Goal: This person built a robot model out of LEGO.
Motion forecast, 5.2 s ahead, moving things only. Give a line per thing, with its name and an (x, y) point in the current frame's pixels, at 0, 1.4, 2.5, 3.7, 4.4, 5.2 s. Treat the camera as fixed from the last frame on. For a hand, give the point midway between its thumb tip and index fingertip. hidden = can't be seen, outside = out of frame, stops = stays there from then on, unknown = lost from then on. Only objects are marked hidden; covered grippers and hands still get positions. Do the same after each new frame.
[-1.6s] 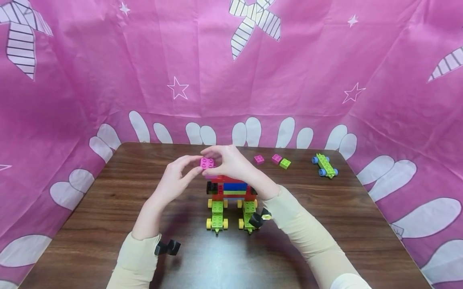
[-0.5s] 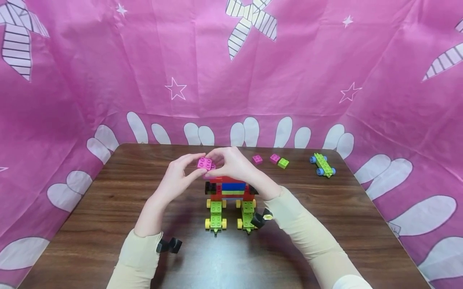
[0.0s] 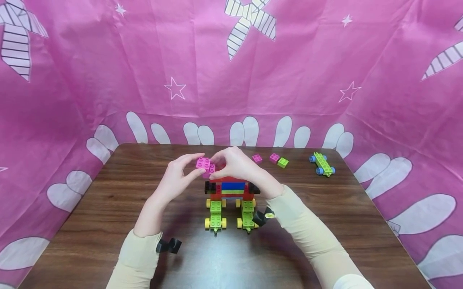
left hand: (208, 163) (208, 165) (208, 167) (206, 160) (229, 162) (253, 167)
right hand: (212, 172) (212, 173) (212, 173) (215, 162) (247, 139) (262, 147)

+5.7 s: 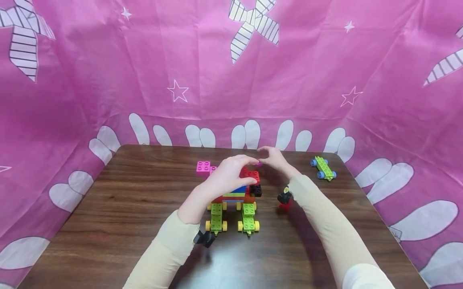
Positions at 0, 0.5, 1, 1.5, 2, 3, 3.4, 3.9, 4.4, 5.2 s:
right hand: (263, 156) (261, 160) (260, 162) (260, 163) (259, 160) (264, 159) (264, 168) (262, 173) stops

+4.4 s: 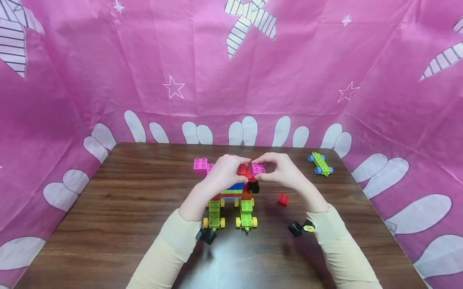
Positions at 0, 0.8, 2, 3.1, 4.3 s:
left hand: (255, 172) (255, 171) (255, 171) (257, 170) (265, 170)
right hand: (259, 171) (258, 171) (259, 171) (268, 157) (279, 144)

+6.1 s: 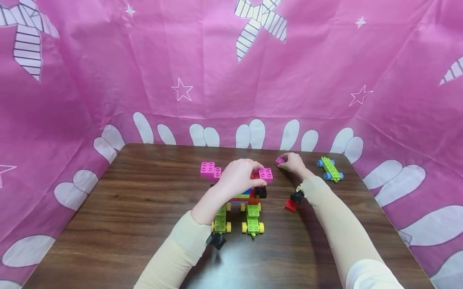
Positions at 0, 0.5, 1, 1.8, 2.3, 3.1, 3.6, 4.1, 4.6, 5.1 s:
pink square brick: (280, 161) (276, 155) (272, 153) (271, 156) (275, 160) (278, 166) (277, 168) stops
right hand: (285, 162) (281, 155) (276, 153) (273, 156) (277, 159) (279, 167) (277, 169) stops

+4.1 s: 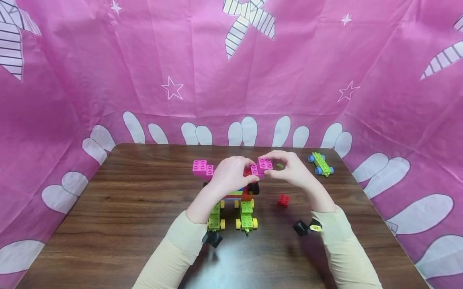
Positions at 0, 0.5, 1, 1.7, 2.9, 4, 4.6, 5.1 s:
left hand: (262, 172) (262, 172) (262, 172) (262, 172) (262, 172) (255, 169) (237, 168) (233, 172)
right hand: (267, 167) (267, 167) (266, 167) (266, 168) (267, 168) (278, 163) (285, 172) (285, 187)

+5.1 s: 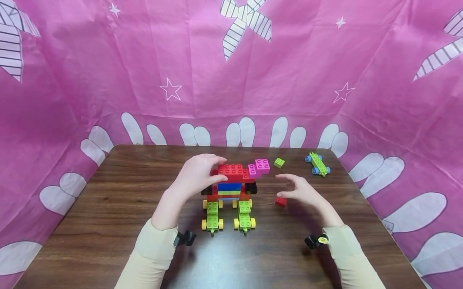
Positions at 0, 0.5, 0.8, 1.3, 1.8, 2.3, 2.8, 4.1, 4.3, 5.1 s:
red square brick: (281, 201) (281, 201) (281, 199) (281, 199) (280, 196) (278, 176) (271, 149) (231, 160) (229, 164) (231, 165)
right hand: (283, 186) (284, 196) (285, 201) (285, 203) (284, 198) (280, 178) (276, 149) (235, 161) (233, 165) (233, 167)

